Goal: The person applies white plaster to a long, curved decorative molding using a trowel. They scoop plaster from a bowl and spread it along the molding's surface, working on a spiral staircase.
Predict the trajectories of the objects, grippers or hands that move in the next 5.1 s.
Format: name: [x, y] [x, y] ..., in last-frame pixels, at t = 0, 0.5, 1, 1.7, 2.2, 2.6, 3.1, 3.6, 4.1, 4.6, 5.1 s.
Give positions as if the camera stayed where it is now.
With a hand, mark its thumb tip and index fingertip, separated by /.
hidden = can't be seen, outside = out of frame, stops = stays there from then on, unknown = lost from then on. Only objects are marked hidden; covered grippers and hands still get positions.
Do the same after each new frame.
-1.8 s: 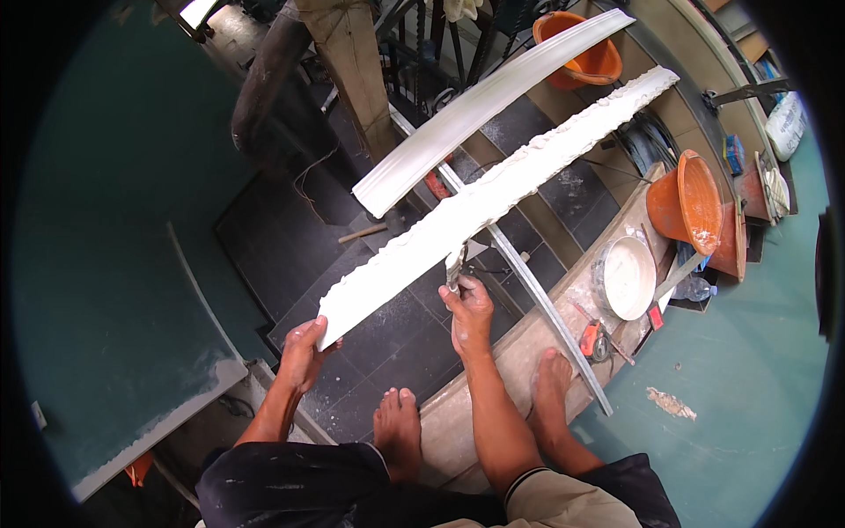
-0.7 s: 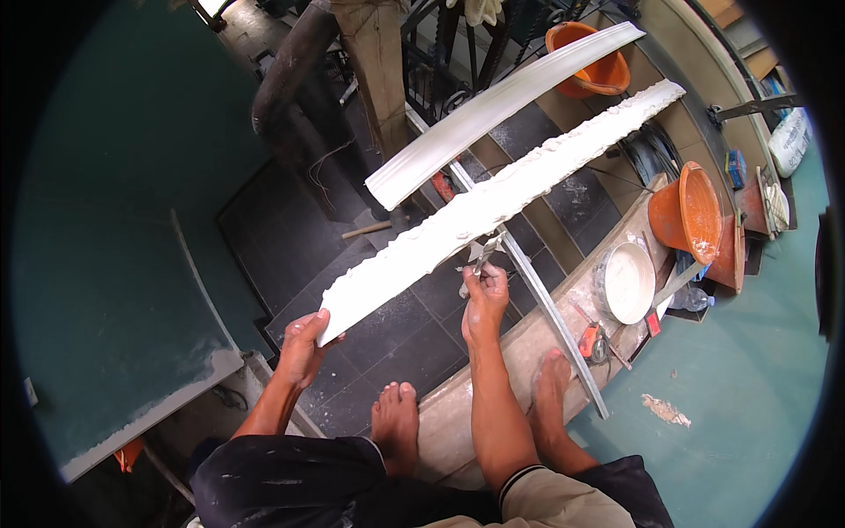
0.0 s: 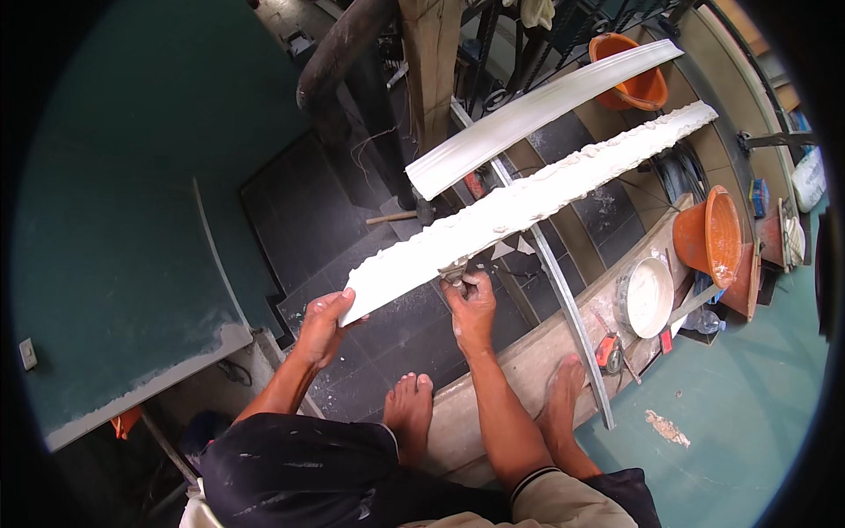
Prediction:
plaster-coated white molding: [524, 203] [528, 201] [533, 198] [530, 198] [540, 190] [541, 188] [551, 183] [547, 185] [543, 186] [535, 192] [539, 191]
small metal trowel: [456, 275] [459, 266] [512, 255] [552, 219] [518, 242] [530, 233] [551, 238] [518, 239] [469, 260] [442, 269] [536, 280]
left hand: [348, 289]/[364, 296] [347, 287]/[365, 294] [345, 286]/[362, 293] [350, 288]/[365, 295] [340, 283]/[358, 291] [338, 283]/[354, 289] [335, 282]/[350, 287] [332, 283]/[349, 288] [337, 280]/[354, 286] [339, 281]/[356, 289] [352, 284]/[365, 288]
right hand: [445, 288]/[457, 285] [462, 283]/[451, 285] [507, 275]/[495, 275] [587, 248]/[574, 218] [497, 280]/[515, 259] [504, 265]/[529, 246] [520, 261]/[547, 244] [483, 272]/[512, 251] [446, 295]/[473, 273] [450, 285]/[442, 286] [530, 301]/[526, 298]

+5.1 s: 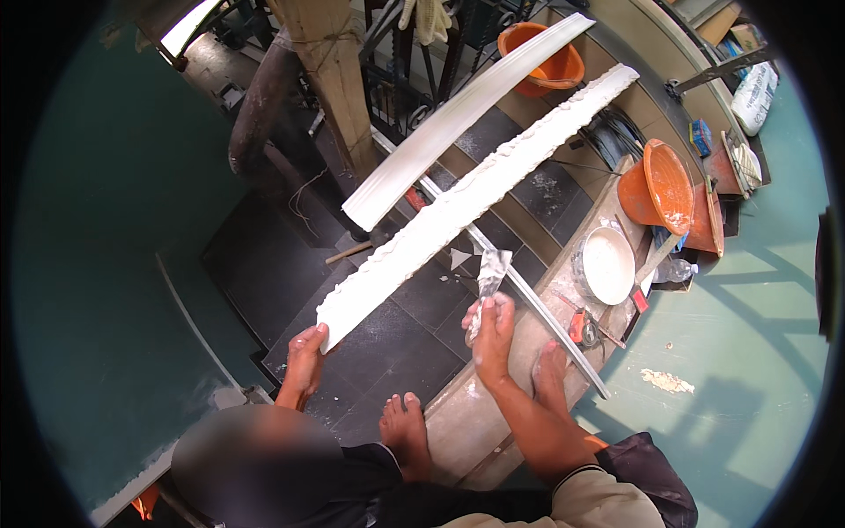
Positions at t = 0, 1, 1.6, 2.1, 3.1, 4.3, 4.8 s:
plaster-coated white molding: [473, 195] [533, 163] [533, 163] [533, 163] [533, 163] [464, 208] [456, 207]
small metal trowel: [490, 279] [608, 277] [604, 276] [607, 281] [631, 261] [421, 293] [393, 316]
white plaster bowl: [605, 265] [605, 265] [598, 265] [621, 252] [605, 257] stops
left hand: [320, 324]/[334, 325] [464, 287]/[463, 277] [590, 240]/[571, 234] [605, 255]/[601, 219] [591, 239]/[576, 244] [322, 322]/[332, 339] [318, 321]/[328, 337]
right hand: [488, 300]/[485, 298] [622, 286]/[618, 286] [617, 301]/[614, 298] [615, 296]/[614, 297] [633, 283]/[626, 288] [414, 313]/[407, 305] [389, 330]/[397, 315]

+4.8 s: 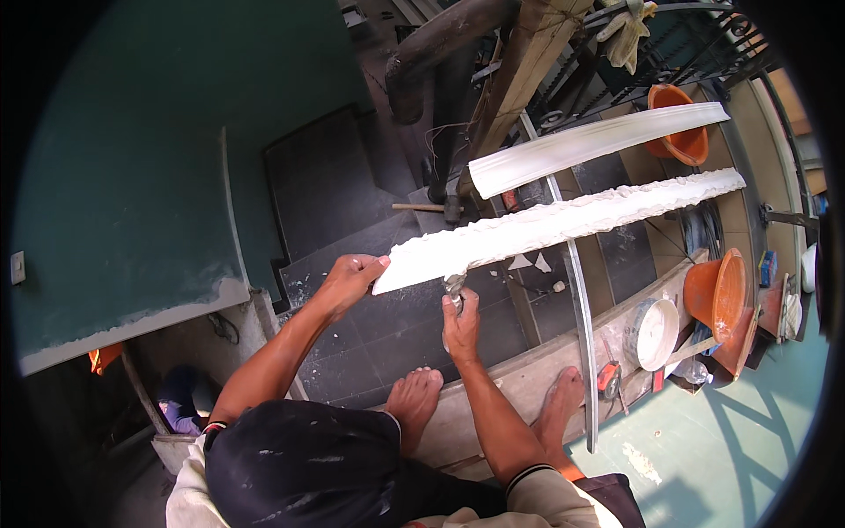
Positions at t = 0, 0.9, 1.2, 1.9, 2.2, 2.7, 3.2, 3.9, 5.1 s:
plaster-coated white molding: [568, 219] [566, 219] [563, 220] [561, 221] [560, 219] [561, 221] [558, 220] [579, 204] [563, 221]
small metal trowel: [454, 288] [427, 288] [422, 301] [408, 293] [409, 302] [394, 291] [395, 298] [688, 341] [631, 344]
left hand: [387, 259]/[387, 279] [388, 256]/[389, 273] [388, 256]/[390, 274] [386, 254]/[389, 273] [388, 253]/[390, 271] [388, 253]/[388, 273] [386, 256]/[387, 273] [368, 245]/[370, 259] [379, 252]/[379, 268]
right hand: [445, 300]/[457, 289] [419, 299]/[431, 292] [416, 310]/[426, 303] [401, 301]/[412, 287] [413, 316]/[419, 303] [407, 308]/[402, 322] [402, 314]/[405, 297] [687, 340]/[689, 336] [637, 353]/[625, 358]

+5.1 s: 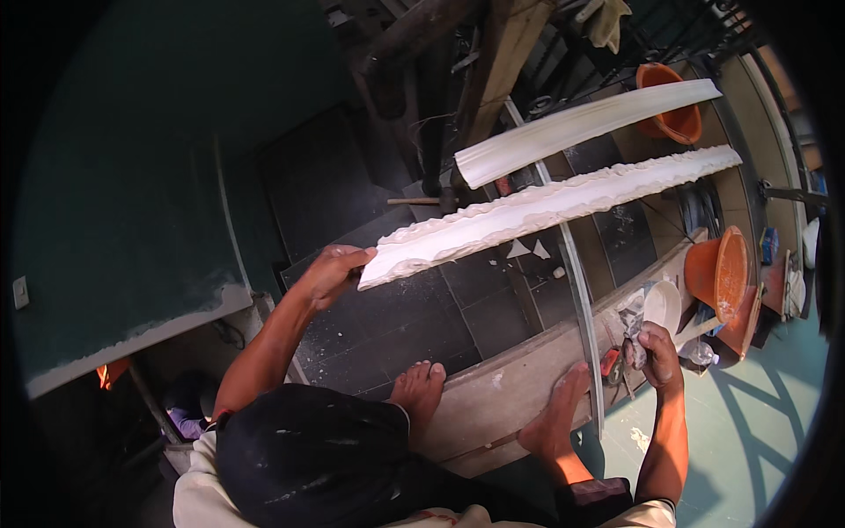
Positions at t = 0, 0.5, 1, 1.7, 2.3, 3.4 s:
plaster-coated white molding: [554, 205] [548, 202] [545, 202] [548, 203] [566, 188] [559, 188]
small metal trowel: [634, 326] [409, 305] [399, 298] [433, 282] [673, 315] [663, 312]
right hand: [641, 335]/[629, 341] [403, 317]/[412, 306] [398, 311]/[405, 302] [429, 298]/[440, 289] [682, 323]/[683, 321] [664, 330]/[658, 330]

